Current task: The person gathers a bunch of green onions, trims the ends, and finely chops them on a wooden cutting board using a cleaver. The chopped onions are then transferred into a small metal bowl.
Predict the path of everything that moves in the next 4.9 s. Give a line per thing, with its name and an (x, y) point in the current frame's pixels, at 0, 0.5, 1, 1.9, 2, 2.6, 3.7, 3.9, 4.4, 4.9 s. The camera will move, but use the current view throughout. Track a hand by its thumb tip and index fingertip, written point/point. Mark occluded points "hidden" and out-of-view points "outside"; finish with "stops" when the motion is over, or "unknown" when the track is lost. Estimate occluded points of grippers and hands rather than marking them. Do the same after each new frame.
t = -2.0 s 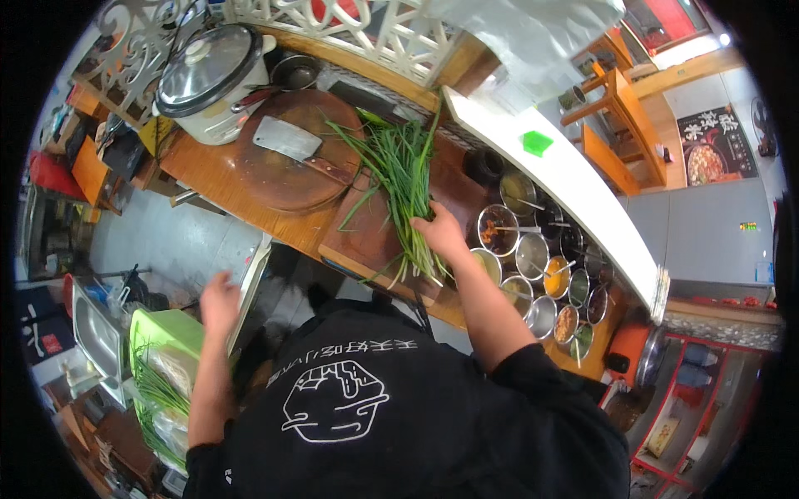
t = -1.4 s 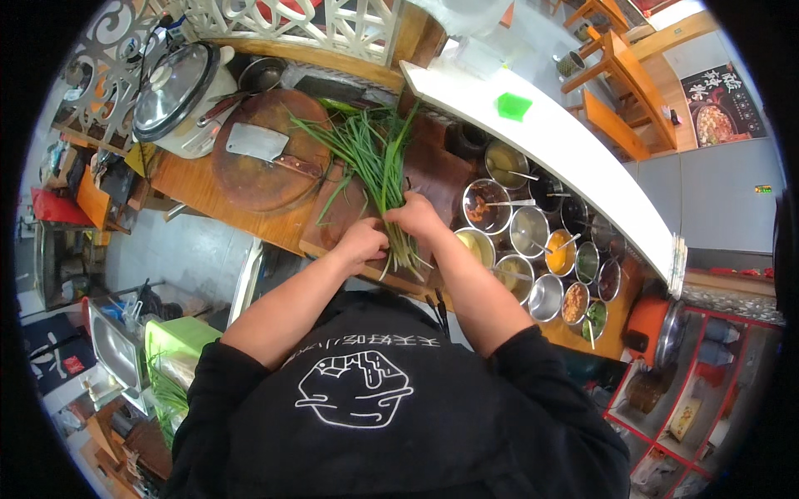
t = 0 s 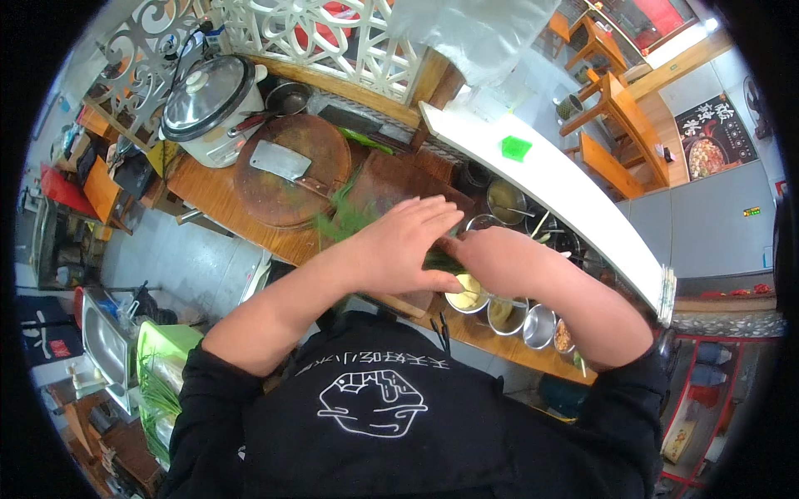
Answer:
bunch of green onions: (356, 225) (350, 302) (349, 269) (379, 238) (380, 238) (375, 255) stops
beige cleaning cloth: hidden hidden hidden hidden hidden hidden (113, 158) (113, 158) (110, 171) (122, 228)
white-edged refrigerator door: (255, 279) (255, 279) hidden hidden hidden (237, 320) (228, 242) stops
left hand: (450, 282)/(458, 211) (383, 225)/(411, 272) (327, 293)/(334, 283) (336, 273)/(329, 231) (341, 271)/(332, 231) (262, 316)/(256, 311) (144, 225)/(135, 223) (115, 184)/(106, 180) (124, 182)/(123, 178) (104, 226)/(103, 216)
right hand: (481, 269)/(452, 241) (402, 289)/(357, 270) (402, 245)/(382, 232) (442, 247)/(437, 225) (461, 257)/(459, 232) (455, 276)/(452, 247) (348, 242)/(344, 218) (346, 252)/(349, 228) (301, 252)/(312, 227) (241, 225)/(247, 194)

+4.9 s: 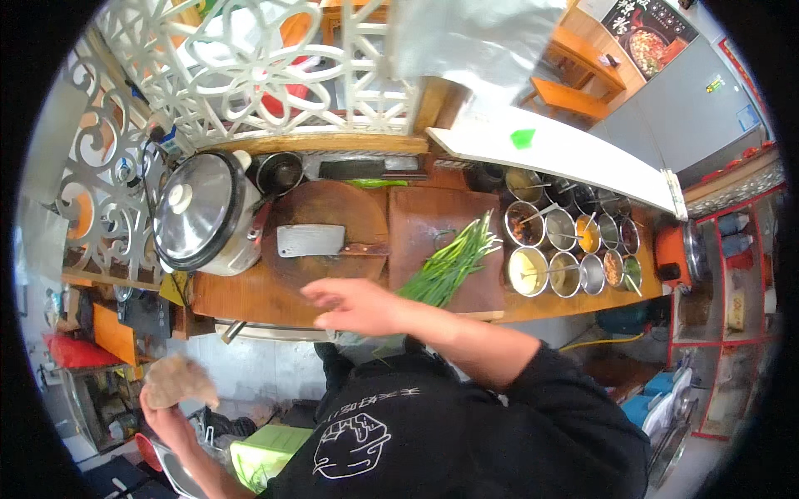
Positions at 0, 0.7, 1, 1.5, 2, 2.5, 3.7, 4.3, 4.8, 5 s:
bunch of green onions: (451, 266) (433, 281) (428, 282) (436, 281) (429, 288) (429, 288) (453, 260) (473, 271) stops
beige cleaning cloth: (180, 380) (411, 211) (403, 210) (425, 225) (263, 309) (249, 289) stops
dark-bladed cleaver: (355, 168) (355, 168) (355, 168) (355, 168) (355, 167) (363, 175) (524, 253) stops
single green onion leaf: hidden hidden hidden hidden hidden hidden hidden hidden (428, 205) (433, 185)
left hand: (159, 388)/(150, 377) (410, 340)/(404, 317) (416, 328)/(413, 304) (436, 275)/(411, 252) (282, 313)/(257, 297) (320, 297)/(302, 274) (426, 259)/(425, 246) (422, 232)/(421, 232) (439, 183)/(438, 179) (426, 162)/(422, 156)
right hand: (322, 324)/(306, 291) (413, 220)/(411, 205) (418, 224)/(408, 215) (439, 238)/(424, 223) (398, 180)/(389, 172) (412, 188)/(403, 175) (544, 297)/(539, 290) (535, 301)/(530, 292) stops

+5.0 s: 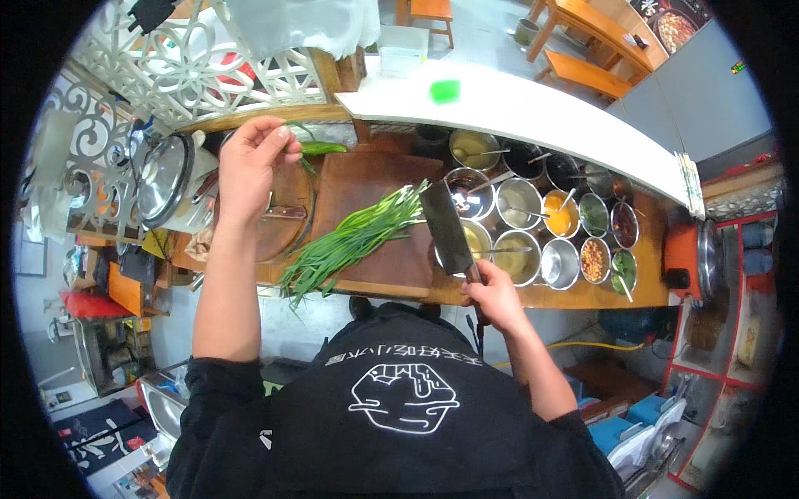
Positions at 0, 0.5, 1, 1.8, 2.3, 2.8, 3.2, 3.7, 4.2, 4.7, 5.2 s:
bunch of green onions: (352, 238) (352, 238) (357, 235) (363, 233) (368, 229) (374, 206) (378, 207) (360, 228) (363, 231) (369, 225) (370, 215)
dark-bladed cleaver: (447, 228) (445, 230) (449, 233) (460, 233) (463, 232) (499, 235) (479, 234) (391, 234) (348, 236) (345, 233) (425, 204)
single green onion leaf: (306, 150) (255, 206) (257, 219) stops
left hand: (283, 130)/(285, 124) (224, 199)/(222, 190) (376, 241)/(376, 232) (304, 224)/(301, 221) (369, 250)/(355, 208) (381, 217)/(376, 193) (391, 223)/(376, 186) (355, 268)/(328, 226) (350, 258)/(338, 233) (342, 256)/(342, 243) (346, 212)/(351, 188)
right hand: (464, 286)/(462, 274) (469, 286)/(465, 277) (470, 290)/(470, 281) (472, 291)/(472, 282) (477, 291)/(477, 281) (498, 297)/(497, 283) (484, 296)/(482, 279) (426, 286)/(425, 272) (388, 274)/(390, 269) (380, 272)/(384, 265) (440, 266)/(444, 256)

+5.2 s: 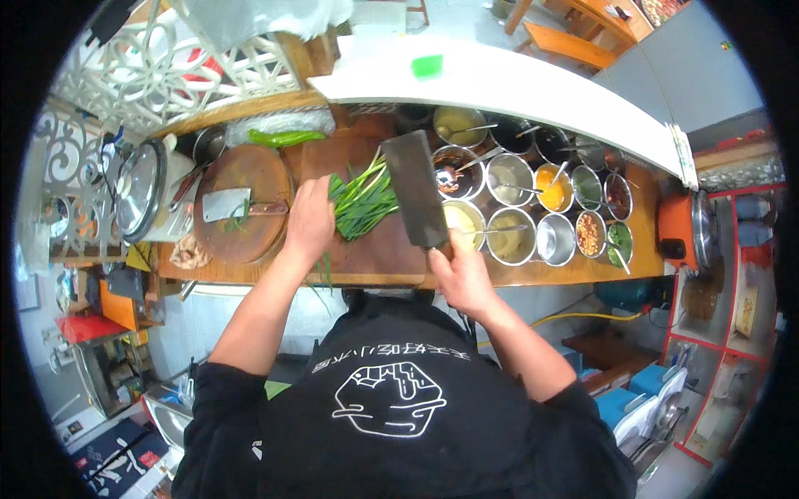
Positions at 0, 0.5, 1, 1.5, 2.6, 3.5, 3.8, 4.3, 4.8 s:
bunch of green onions: (356, 203) (382, 189) (373, 190) (363, 206) (349, 227) stops
dark-bladed cleaver: (415, 190) (492, 225) (480, 216) (464, 214) (438, 208) (451, 207) (458, 213) stops
left hand: (330, 202)/(333, 177) (400, 170)/(386, 146) (400, 200)/(367, 157) (381, 222)/(365, 182) (332, 208)/(332, 204) (348, 229)/(347, 227) (370, 218)/(365, 217) (352, 231)/(350, 226) (366, 235)/(364, 217)
right hand: (434, 253)/(437, 241) (490, 280)/(490, 270) (482, 272)/(485, 271) (470, 271)/(472, 268) (450, 264)/(454, 263) (462, 261)/(465, 263) (466, 267)/(468, 265) stops

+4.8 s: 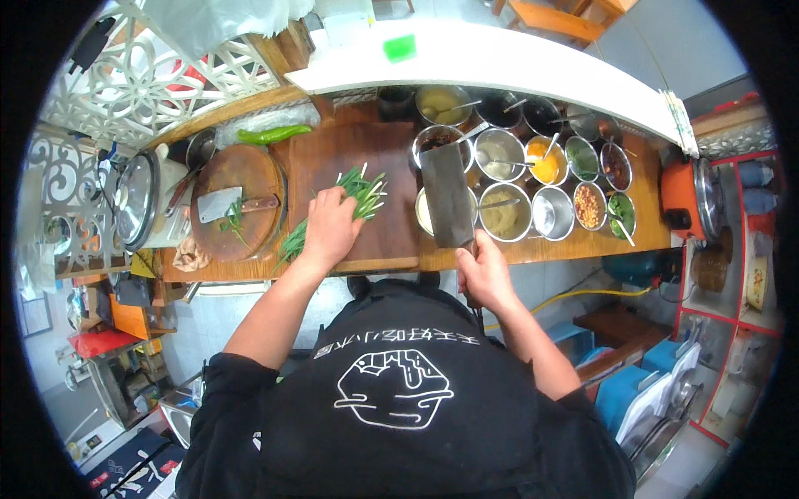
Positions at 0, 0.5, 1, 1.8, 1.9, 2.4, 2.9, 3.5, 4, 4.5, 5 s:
bunch of green onions: (337, 212) (343, 199) (353, 212) (342, 213) (342, 213) (334, 217) (322, 222) (332, 224) (319, 223) (331, 221) (318, 227)
dark-bladed cleaver: (447, 196) (457, 198) (472, 205) (439, 201) (439, 200) (427, 198) (395, 190) (407, 192) (408, 192) (407, 193) (389, 183)
left hand: (358, 221)/(354, 203) (393, 174)/(391, 164) (372, 149)/(371, 146) (351, 203)/(343, 197) (353, 194)/(340, 182) (377, 211)/(365, 175) (370, 206)/(357, 176) (364, 184)/(362, 181) (295, 155)/(304, 150) (336, 191)/(335, 189) (370, 195)/(357, 176)
right hand: (457, 250)/(459, 247) (466, 256)/(467, 252) (479, 260)/(480, 256) (455, 254)/(456, 249) (455, 253)/(457, 248) (445, 249)/(449, 245) (421, 233)/(429, 227) (430, 237)/(438, 232) (430, 239)/(437, 233) (428, 239)/(436, 233) (412, 224)/(421, 218)

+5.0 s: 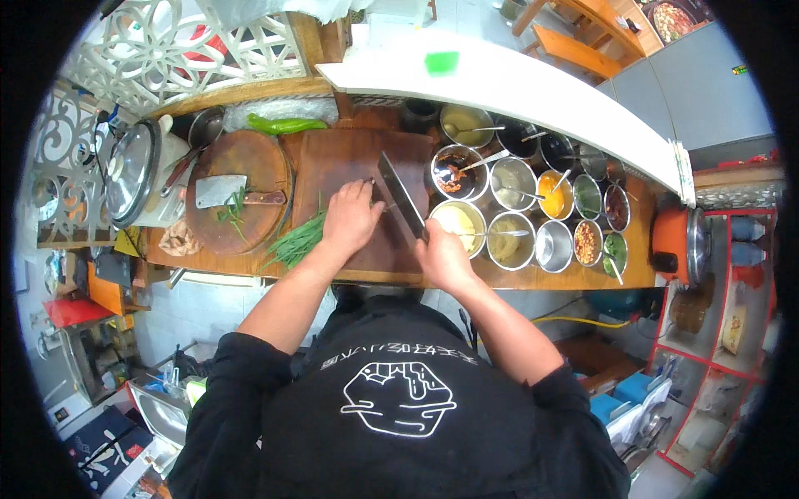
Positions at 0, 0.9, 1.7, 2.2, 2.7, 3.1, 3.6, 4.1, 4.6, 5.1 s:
bunch of green onions: (321, 230) (322, 231) (320, 231) (320, 234) (320, 234) (320, 234) (317, 235) (313, 238) (312, 238) (305, 235)
dark-bladed cleaver: (402, 196) (398, 194) (385, 195) (383, 193) (380, 195) (380, 198) (375, 199) stops
left hand: (379, 204)/(368, 183) (380, 214)/(377, 199) (376, 220)/(376, 197) (371, 206)/(369, 196) (371, 209)/(372, 201) (374, 209)/(372, 202) (369, 208)/(367, 204) (364, 212)/(365, 202) (363, 215)/(363, 204) (372, 222)/(358, 193)
right hand: (420, 241)/(429, 236) (419, 239)/(426, 234) (410, 238)/(415, 234) (409, 240)/(415, 235) (408, 240)/(412, 236) (405, 239)/(411, 235) (399, 242)/(408, 236) (399, 233)/(408, 230) (398, 230)/(406, 227) (393, 237)/(402, 232)

